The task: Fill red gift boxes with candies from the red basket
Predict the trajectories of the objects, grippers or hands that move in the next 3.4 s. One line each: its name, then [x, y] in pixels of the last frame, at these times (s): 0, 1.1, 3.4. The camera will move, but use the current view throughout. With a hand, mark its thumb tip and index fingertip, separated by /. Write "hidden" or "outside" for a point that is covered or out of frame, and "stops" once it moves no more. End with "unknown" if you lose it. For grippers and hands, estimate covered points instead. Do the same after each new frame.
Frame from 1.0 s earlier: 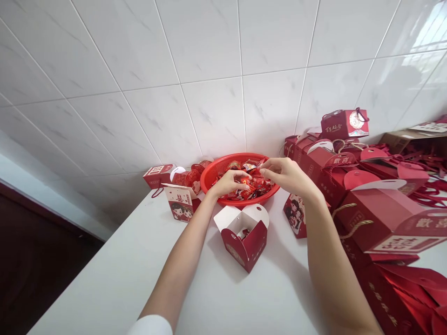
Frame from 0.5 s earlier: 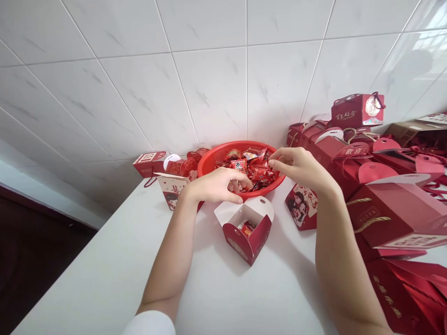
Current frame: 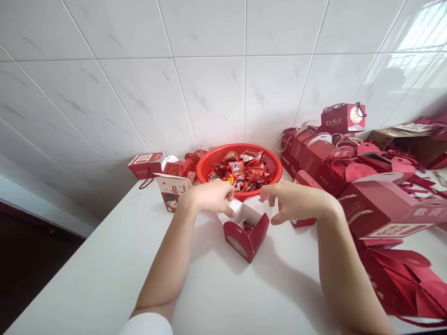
small red gift box: [247, 233] [254, 241] outside
left hand: [233, 217]/[227, 205] [247, 236]/[245, 217] outside/[335, 287]
right hand: [274, 222]/[262, 205] [268, 225]/[261, 228] [424, 216]/[435, 206]

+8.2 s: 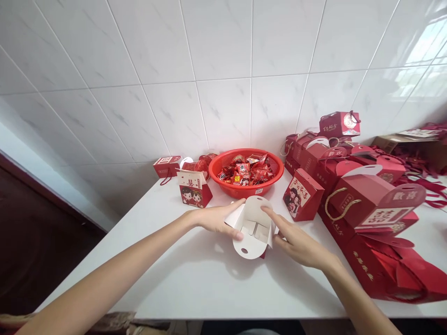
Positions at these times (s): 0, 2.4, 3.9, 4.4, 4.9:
small red gift box: [252, 231] [251, 216] stops
left hand: [246, 242]/[254, 199] [245, 189]/[245, 186] [249, 185]/[252, 183] [248, 185]/[252, 183] unknown
right hand: [276, 236]/[261, 207] [255, 158]/[255, 159] unknown

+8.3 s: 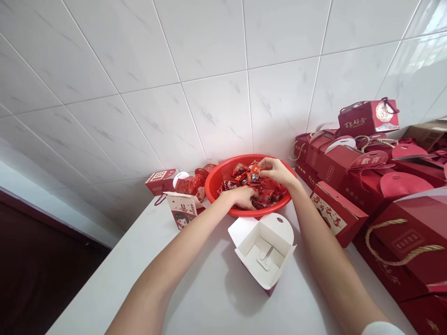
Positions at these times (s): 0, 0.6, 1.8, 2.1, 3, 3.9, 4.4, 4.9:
large red candy packet with black character: hidden hidden hidden hidden hidden [248, 166] [258, 167] [266, 160]
left hand: [255, 212]/[257, 205] [252, 182]/[244, 185] [247, 157]/[249, 167] [243, 156]/[252, 170] [247, 192]/[255, 190] [245, 168]/[246, 165] [244, 193]/[250, 183] [244, 177]/[248, 175]
right hand: [258, 174]/[259, 169] [258, 172]/[260, 168] [253, 172]/[254, 170] [245, 179]/[243, 176] [263, 175]/[258, 171] [252, 172]/[252, 164] [256, 165]/[263, 168] [268, 157]/[273, 161]

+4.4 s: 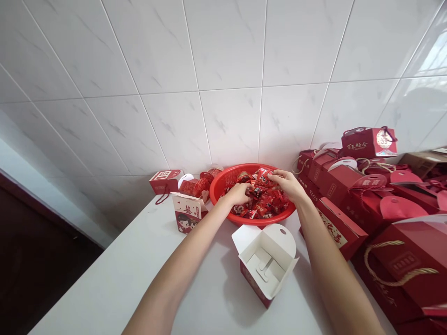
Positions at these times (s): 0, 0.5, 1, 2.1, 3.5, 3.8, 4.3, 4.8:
large red candy packet with black character: [263, 177] [274, 171] [264, 228] [267, 267] stops
dark red wrapped candy: [249, 192] [257, 188] [264, 264] hidden hidden hidden hidden hidden
pink and white candy packet: hidden hidden hidden hidden [254, 192] [257, 181] hidden hidden
left hand: [248, 201]/[254, 191] [253, 185]/[256, 184] [245, 240]/[246, 239] unknown
right hand: [264, 175]/[269, 179] [279, 169]/[282, 174] [266, 219]/[269, 226] [262, 190]/[259, 190] [255, 190]/[257, 192] [261, 182]/[264, 184] [266, 186]/[265, 186] [262, 201]/[264, 200]

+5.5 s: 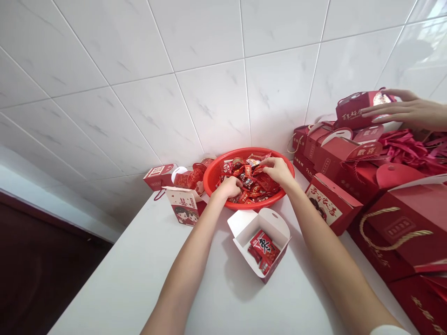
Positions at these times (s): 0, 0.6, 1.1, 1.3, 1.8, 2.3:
small red gift box: [261, 245] [261, 245] [261, 245] [266, 249] [279, 262] [274, 262]
small red wrapped candy: [258, 170] [252, 178] hidden hidden hidden hidden
left hand: [238, 194]/[244, 190] [244, 172]/[243, 165] [242, 229]/[236, 219] [251, 254]/[249, 220] [274, 292]/[270, 265] [272, 264]/[274, 239]
right hand: [264, 170]/[257, 166] [251, 179]/[249, 174] [280, 242]/[258, 210] [287, 250]/[270, 208] [287, 241]/[277, 224] [282, 265]/[283, 250]

